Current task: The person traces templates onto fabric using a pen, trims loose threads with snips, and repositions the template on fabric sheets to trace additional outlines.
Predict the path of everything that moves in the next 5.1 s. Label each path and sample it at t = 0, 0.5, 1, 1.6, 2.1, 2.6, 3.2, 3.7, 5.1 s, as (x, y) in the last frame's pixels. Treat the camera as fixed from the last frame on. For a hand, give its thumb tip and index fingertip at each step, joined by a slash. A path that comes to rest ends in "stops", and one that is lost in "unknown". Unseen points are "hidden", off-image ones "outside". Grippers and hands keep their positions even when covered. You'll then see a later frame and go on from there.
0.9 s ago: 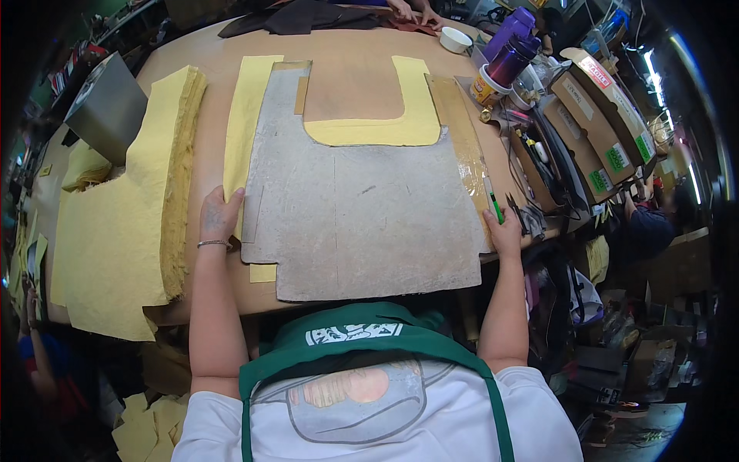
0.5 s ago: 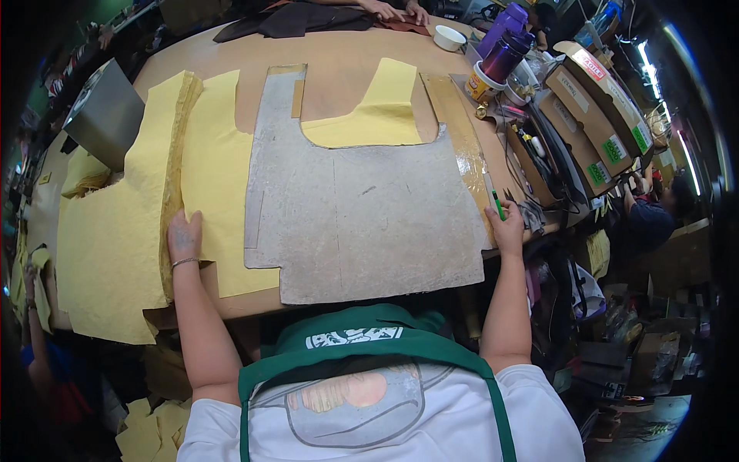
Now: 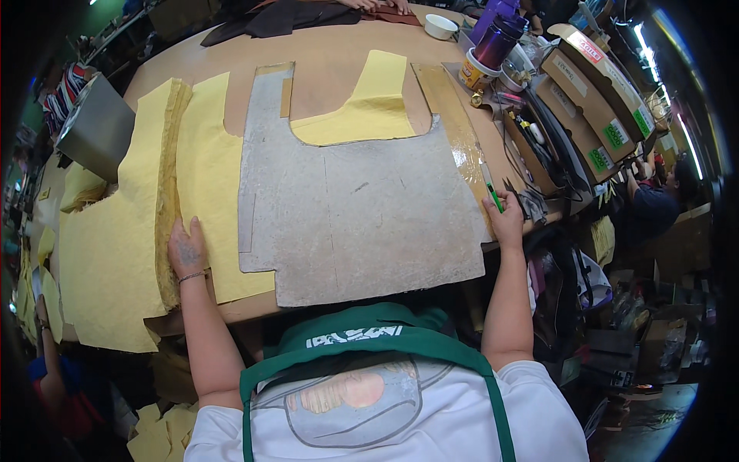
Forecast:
yellow fabric sheet: (215, 191) (138, 224) (118, 440) outside stops
yellow fabric sheet: (118, 237) (118, 237) (118, 237) (118, 237) (118, 237) (118, 237) (108, 264) (109, 262) (106, 257)
green pen: (494, 196) (508, 190) (511, 181) (509, 181) (507, 185) (508, 190) stops
left hand: (196, 218)/(186, 221) (38, 181)/(51, 148) unknown
right hand: (485, 199)/(495, 195) (494, 194)/(501, 189) (499, 186)/(504, 187) (498, 186)/(504, 186) (493, 191)/(504, 190) stops

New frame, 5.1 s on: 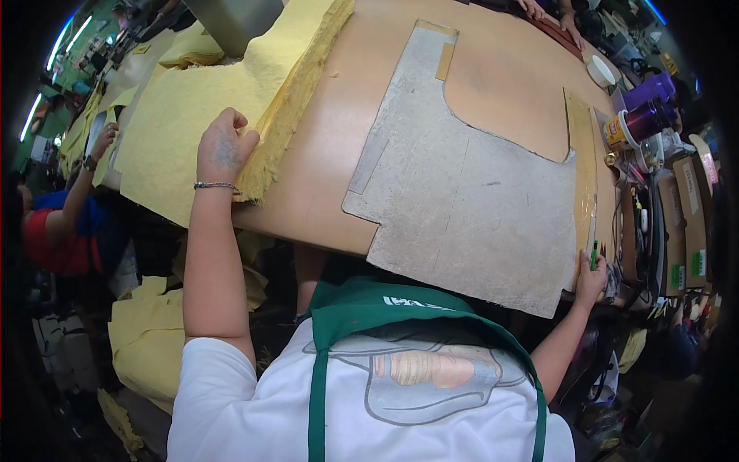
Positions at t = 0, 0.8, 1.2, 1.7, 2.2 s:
yellow fabric sheet: (196, 119) (167, 130) (103, 116) (123, 82) (373, 43)
left hand: (249, 131)/(242, 126) (67, 150)/(75, 145) (51, 117)/(58, 114) (78, 105)/(85, 105) (255, 8)/(270, 10)

